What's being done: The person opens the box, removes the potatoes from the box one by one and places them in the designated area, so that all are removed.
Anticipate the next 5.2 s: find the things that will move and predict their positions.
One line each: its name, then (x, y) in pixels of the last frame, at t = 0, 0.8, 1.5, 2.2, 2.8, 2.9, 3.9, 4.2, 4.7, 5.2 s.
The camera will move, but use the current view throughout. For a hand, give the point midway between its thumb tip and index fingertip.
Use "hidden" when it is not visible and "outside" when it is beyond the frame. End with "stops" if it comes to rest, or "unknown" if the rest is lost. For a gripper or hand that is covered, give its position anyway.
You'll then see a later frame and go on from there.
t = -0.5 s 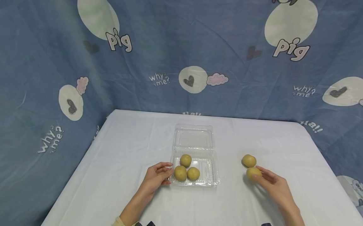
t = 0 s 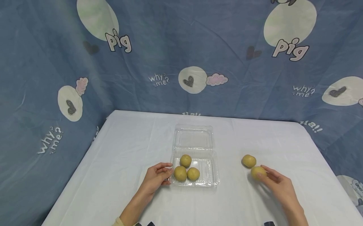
small yellow potato: (258, 173) (263, 170) (265, 167) stops
right hand: (254, 168) (259, 165) (261, 163) (260, 161) (259, 160) (259, 160) (261, 161) (264, 161) (267, 163) (256, 167)

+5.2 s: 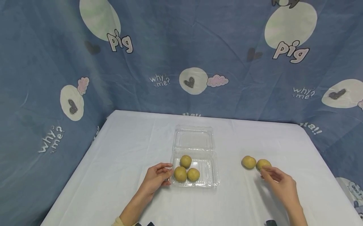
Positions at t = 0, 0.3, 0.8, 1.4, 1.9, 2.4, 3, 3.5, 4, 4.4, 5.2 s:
right hand: (256, 168) (248, 169) (242, 170) (234, 169) (226, 167) (216, 166) (209, 166) (206, 166) (201, 167) (197, 166) (190, 166)

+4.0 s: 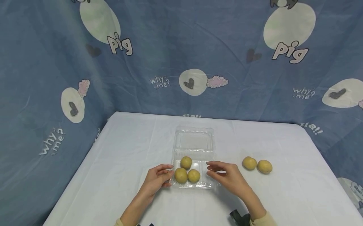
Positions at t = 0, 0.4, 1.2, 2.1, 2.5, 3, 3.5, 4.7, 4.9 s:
small yellow potato: (194, 176) (194, 176) (194, 176) (194, 176) (194, 176) (194, 176) (195, 175) (204, 171) (206, 171)
right hand: (202, 168) (197, 167) (191, 167) (187, 172) (186, 173) (186, 174) (188, 172) (198, 169) (200, 169)

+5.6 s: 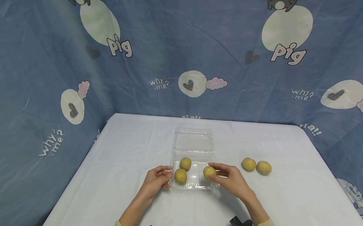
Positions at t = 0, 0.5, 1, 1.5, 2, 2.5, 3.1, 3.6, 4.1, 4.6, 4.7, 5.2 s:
small yellow potato: (209, 173) (214, 172) (219, 172) (223, 174) (228, 175) (232, 177) (238, 178) (243, 178) (246, 179) (249, 179) stops
right hand: (203, 171) (207, 170) (212, 169) (217, 170) (222, 172) (226, 173) (231, 174) (236, 174) (239, 175) (242, 174) stops

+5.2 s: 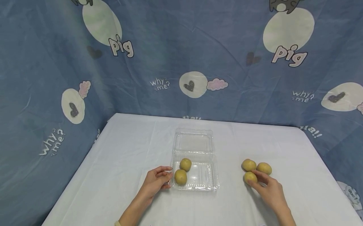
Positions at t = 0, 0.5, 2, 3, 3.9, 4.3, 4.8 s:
right hand: (244, 174) (245, 175) (238, 189) (217, 180) (202, 176) (194, 175) (189, 174)

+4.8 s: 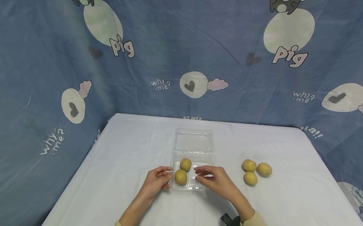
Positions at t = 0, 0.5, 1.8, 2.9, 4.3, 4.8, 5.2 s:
small yellow potato: (181, 178) (181, 178) (181, 178) (180, 179) (186, 175) (190, 176) (193, 177)
right hand: (190, 174) (186, 174) (179, 174) (174, 176) (179, 173) (183, 173) (185, 175)

